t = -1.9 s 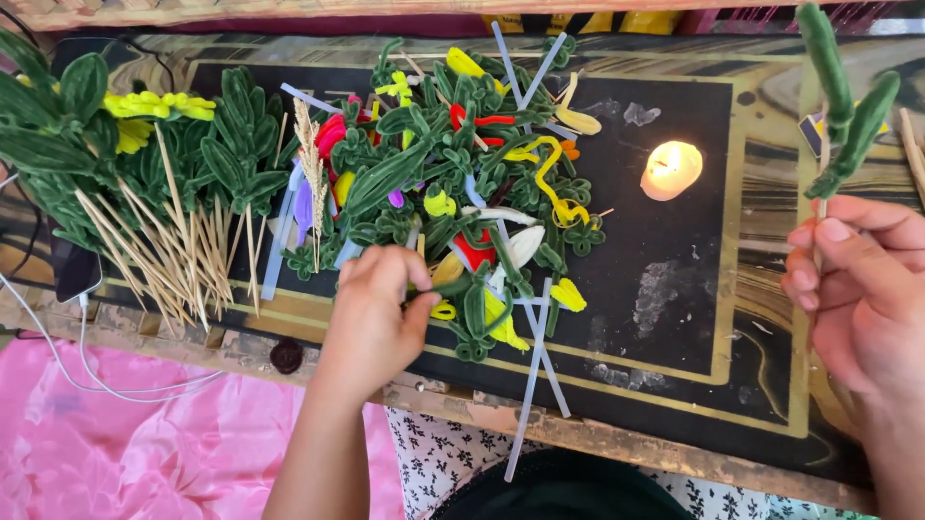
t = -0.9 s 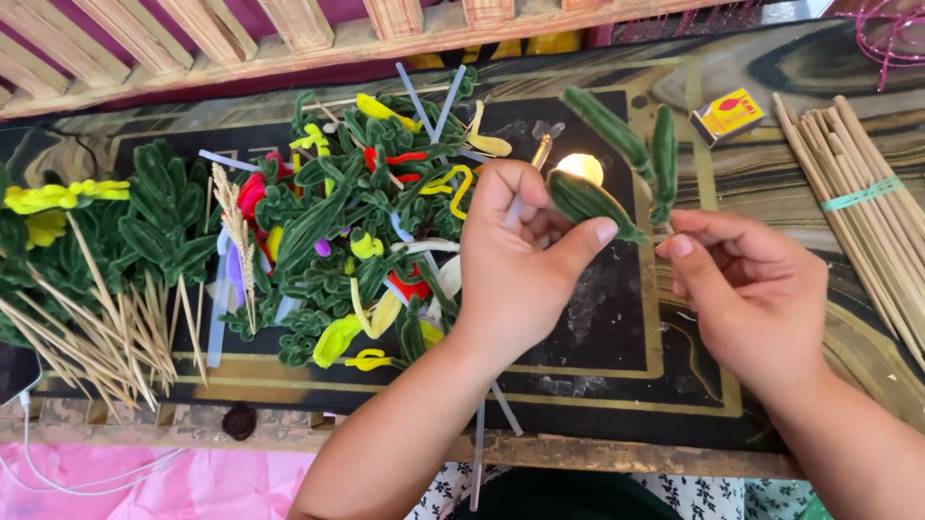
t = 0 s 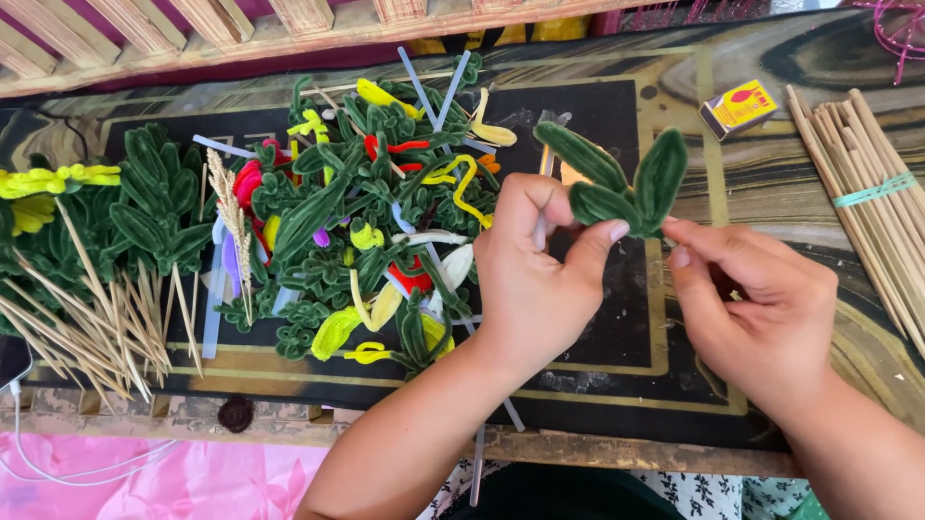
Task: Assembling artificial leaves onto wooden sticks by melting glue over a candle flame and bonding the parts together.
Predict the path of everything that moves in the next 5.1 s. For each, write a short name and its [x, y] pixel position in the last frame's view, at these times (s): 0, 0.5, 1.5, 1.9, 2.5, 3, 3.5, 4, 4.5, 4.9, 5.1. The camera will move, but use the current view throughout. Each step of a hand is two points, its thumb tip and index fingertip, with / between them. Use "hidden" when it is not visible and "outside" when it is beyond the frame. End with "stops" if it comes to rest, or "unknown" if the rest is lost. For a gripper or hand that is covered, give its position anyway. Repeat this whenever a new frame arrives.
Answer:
wooden stick with green leaves: [658, 231] [656, 240] [633, 263] [647, 280] [614, 362] [693, 224] [714, 161] [691, 179] [697, 190] stops
short translucent glue stick: [543, 195] [531, 195] [512, 246] [494, 270] [452, 204] [402, 124] [537, 141] [544, 154] stops
green pipe-cleaner leaf: [603, 207] [597, 201] [576, 246] [601, 296] [560, 382] [631, 205] [677, 110] [649, 132] [661, 135] [654, 134] [685, 133]
left hand: [609, 227]/[565, 221] [609, 233]/[544, 214] [597, 275]/[526, 253] [564, 303]/[506, 290] [564, 292]/[546, 267] [441, 136]/[456, 106] [556, 134]/[571, 127] [568, 156]/[575, 144] stops
right hand: [684, 258]/[673, 225] [689, 258]/[667, 223] [652, 265]/[649, 251] [660, 280]/[663, 277] [632, 365]/[629, 355] [697, 249]/[706, 215] [733, 182]/[725, 160] [714, 202]/[699, 178] [718, 210]/[701, 184] [718, 210]/[703, 181] [724, 211]/[707, 189]

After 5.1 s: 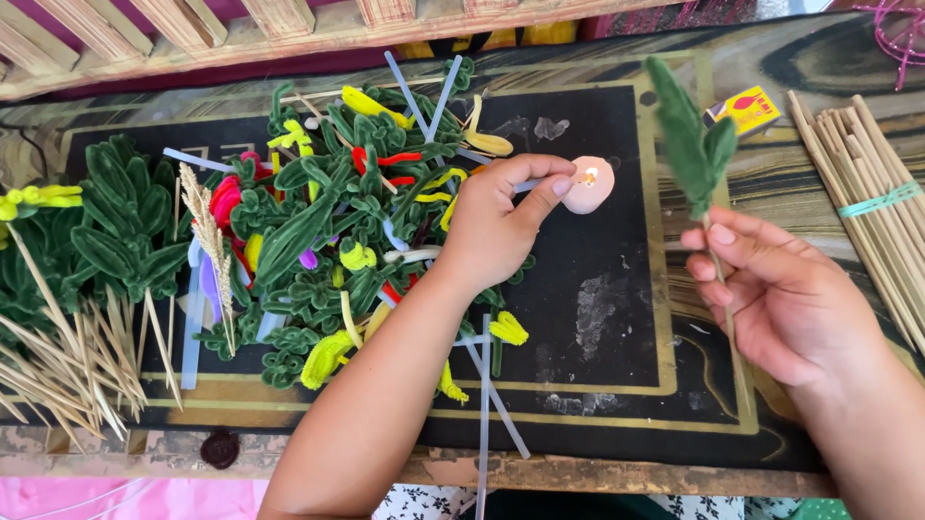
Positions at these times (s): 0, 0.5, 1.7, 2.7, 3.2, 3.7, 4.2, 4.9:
wooden stick with green leaves: [705, 220] [705, 219] [677, 172] [643, 198] [696, 177] [671, 184] [657, 196] [644, 224]
short translucent glue stick: [541, 182] [539, 183] [555, 198] [644, 242] [577, 210] [275, 287] [301, 266] [284, 259]
green pipe-cleaner leaf: [688, 159] [671, 156] [632, 109] [592, 140] [668, 104] [630, 112] [607, 129] [595, 164]
long green pipe-cleaner leaf: [295, 237] [295, 237] [295, 237] [295, 237] [295, 237] [295, 237] [295, 237] [378, 292]
left hand: [563, 188]/[568, 173] [561, 188]/[567, 173] [578, 207]/[578, 184] [647, 267]/[664, 249] [583, 234]/[594, 216] [314, 304]/[324, 264] [336, 317]/[335, 292] [360, 315]/[283, 312]
right hand: [730, 240]/[712, 217] [727, 237]/[716, 222] [712, 249]/[698, 224] [679, 271]/[665, 250] [732, 266]/[716, 237] [704, 268]/[688, 242] [699, 276]/[682, 252] [682, 283]/[668, 259]

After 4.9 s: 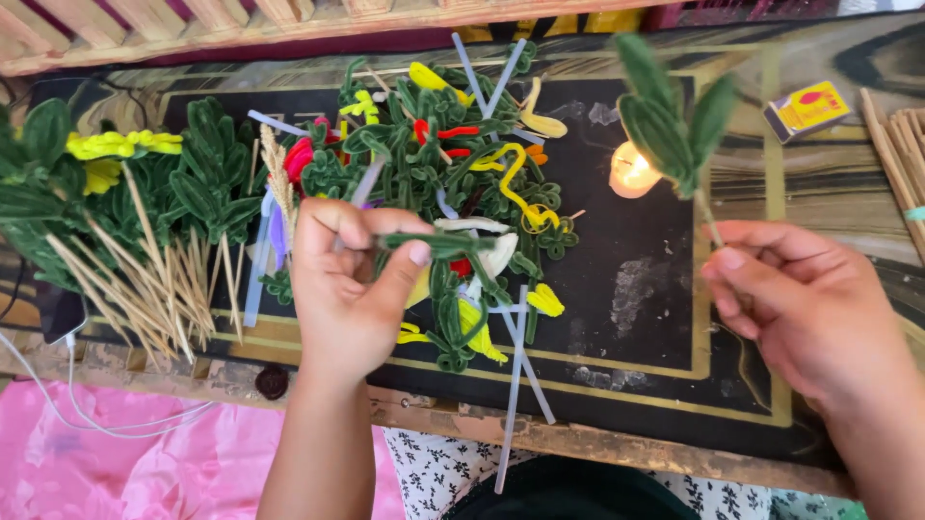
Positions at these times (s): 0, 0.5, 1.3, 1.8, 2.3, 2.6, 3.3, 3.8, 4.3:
wooden stick with green leaves: [698, 199] [666, 248] [658, 272] [657, 271] [752, 186] [777, 172] [748, 171] stops
short translucent glue stick: [361, 195] [691, 156] [663, 149] [588, 114] [507, 77] [592, 147] [604, 153] stops
green pipe-cleaner leaf: [653, 137] hidden hidden [604, 273] [679, 128] [733, 101] [700, 104] stops
long green pipe-cleaner leaf: [434, 243] [653, 255] [649, 258] [643, 251] [777, 147] [808, 146] [769, 147] stops
left hand: [420, 255]/[357, 241] [634, 240]/[663, 229] [649, 239]/[668, 198] [639, 202]/[639, 174] [480, 91]/[507, 45] [614, 159]/[626, 141] stops
right hand: [732, 260]/[719, 236] [703, 283]/[696, 261] [684, 272]/[703, 283] [683, 276]/[700, 286] [765, 237]/[769, 213] [796, 231]/[790, 211] [771, 234]/[761, 212] stops

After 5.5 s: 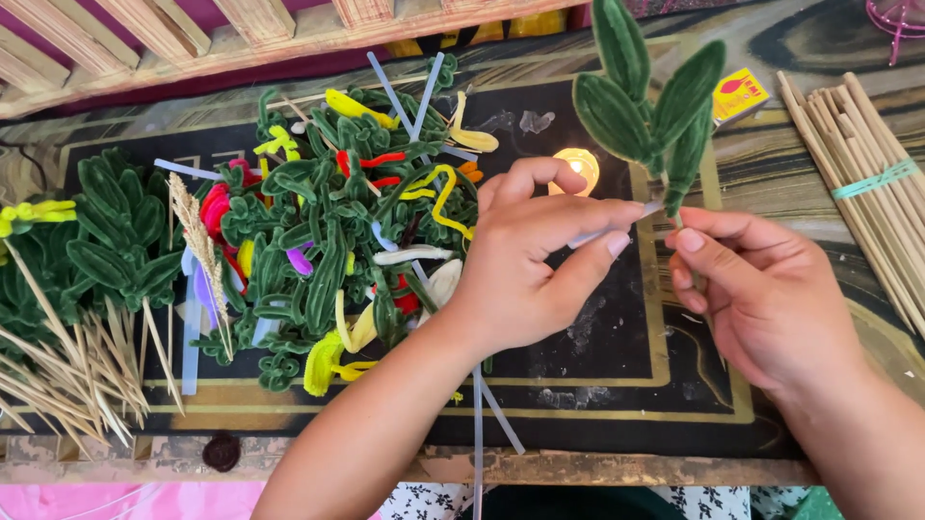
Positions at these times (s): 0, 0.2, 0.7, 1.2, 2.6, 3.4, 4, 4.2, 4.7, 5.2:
wooden stick with green leaves: [665, 181] [662, 183] [658, 193] [753, 151] [704, 150] [658, 190] [647, 162] [649, 155] [653, 150] [662, 210]
short translucent glue stick: [610, 225] [614, 226] [634, 233] hidden [96, 244] [678, 182] [711, 154] [730, 156] [720, 135] [583, 181]
green pipe-cleaner leaf: [611, 117] [609, 122] [620, 126] [750, 73] [673, 74] [592, 141] [566, 149] [579, 157] [574, 152] [594, 178]
long green pipe-cleaner leaf: [689, 147] [687, 151] [664, 174] [761, 143] [720, 133] [688, 166] [690, 136] [702, 139] [701, 159] [701, 179]
left hand: [613, 247]/[636, 218] [622, 247]/[645, 213] [626, 255]/[645, 236] [454, 247]/[500, 182] [216, 305]/[120, 233] [626, 262]/[688, 229] [689, 239]/[723, 204] [703, 242]/[740, 207] [695, 229]/[734, 192] [604, 246]/[603, 245]
right hand: [696, 244]/[685, 219] [694, 245]/[682, 222] [690, 251]/[683, 230] [766, 210]/[775, 190] [726, 214]/[725, 191] [691, 257]/[689, 234] [688, 263]/[694, 236] [675, 256]/[715, 253] [698, 234]/[721, 240] [686, 241]/[711, 255]

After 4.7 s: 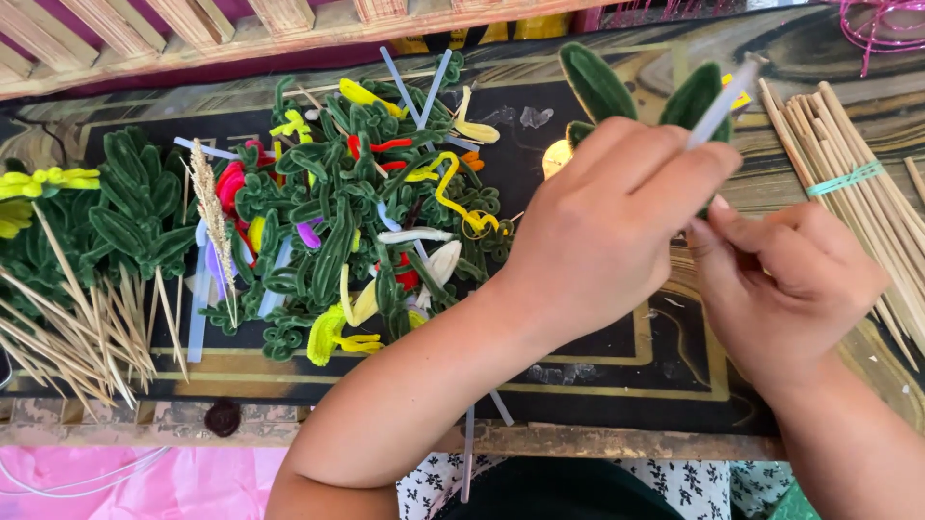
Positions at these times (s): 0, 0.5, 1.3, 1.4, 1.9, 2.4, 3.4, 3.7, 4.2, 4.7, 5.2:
wooden stick with green leaves: [658, 133] [664, 192] [578, 182] [535, 171] [476, 242] [546, 237] [623, 208] [617, 217] [646, 194] [697, 168] [706, 167]
short translucent glue stick: [720, 108] [590, 152] [427, 286] [410, 300] [387, 314] [525, 267] [497, 225] [493, 225] [467, 259] [519, 167] [540, 151]
green pipe-cleaner leaf: [581, 134] [600, 160] [523, 97] [480, 81] [399, 210] [475, 206] [556, 179] [544, 197] [587, 176] [640, 137] [645, 138]
long green pipe-cleaner leaf: [703, 142] [702, 161] [630, 148] [586, 148] [499, 201] [566, 212] [645, 173] [639, 177] [655, 158] [729, 130] [734, 134]
green pipe-cleaner leaf: hidden [639, 216] [536, 182] [490, 171] [387, 300] [480, 275] [586, 240] [594, 239] [622, 217] [681, 188] [685, 189]
left hand: [694, 202]/[731, 161] [607, 216]/[606, 212] [543, 361]/[472, 315] [530, 374]/[454, 330] [409, 361]/[419, 370] [536, 318]/[531, 309] [571, 269]/[517, 249] [570, 262]/[506, 247] [521, 299]/[500, 283] [528, 170]/[534, 156] [528, 141]/[540, 142]
right hand: [698, 215]/[719, 221] [686, 222]/[709, 235] [571, 257]/[624, 208] [524, 253]/[566, 217] [503, 298]/[515, 284] [579, 290]/[588, 265] [641, 250]/[659, 231] [621, 251]/[654, 238] [657, 222]/[677, 227] [714, 206]/[739, 201] [716, 206]/[742, 203]

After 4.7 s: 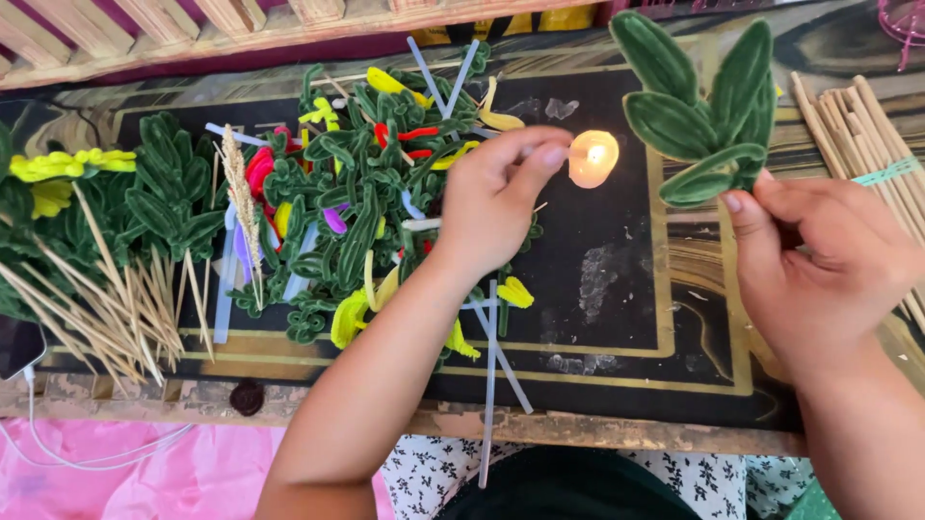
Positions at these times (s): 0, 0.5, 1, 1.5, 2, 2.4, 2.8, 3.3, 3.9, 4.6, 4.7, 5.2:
wooden stick with green leaves: [726, 156] [734, 155] [732, 152] [729, 150] [731, 147] [720, 153] [710, 154] [699, 160] [705, 154] [673, 158] [670, 154] [649, 153]
short translucent glue stick: [549, 153] [568, 140] [569, 145] [565, 146] [566, 146] [664, 198] [692, 185] [669, 189] [712, 139] [719, 154] [719, 149] [733, 134]
green pipe-cleaner leaf: [669, 126] [674, 127] [672, 123] [671, 123] [672, 120] [658, 122] [646, 130] [634, 136] [640, 130] [613, 140] [610, 138] [593, 144]
long green pipe-cleaner leaf: [759, 118] [763, 123] [760, 120] [756, 122] [757, 118] [743, 124] [733, 130] [724, 130] [735, 122] [704, 133] [697, 134] [677, 134]
green pipe-cleaner leaf: [708, 176] [712, 177] [710, 174] [706, 174] [706, 171] [695, 166] [688, 163] [686, 164] [695, 183] hidden hidden hidden
left hand: [559, 155]/[564, 143] [557, 129]/[568, 131] [563, 130]/[574, 131] [565, 132]/[575, 133] [575, 141]/[582, 135] [644, 184]/[650, 163] [696, 216]/[713, 190] [692, 202]/[692, 202] [643, 199]/[688, 162] [678, 209]/[722, 171] [680, 209]/[722, 167] [700, 202]/[738, 154]
right hand: [741, 193]/[767, 188] [744, 194]/[770, 190] [740, 196]/[769, 188] [739, 192]/[759, 195] [736, 190]/[757, 191] [730, 195]/[749, 190] [729, 200]/[742, 193] [721, 197]/[735, 194] [723, 194]/[744, 187] [707, 209]/[722, 203] [706, 211]/[721, 205] [704, 220]/[702, 223]

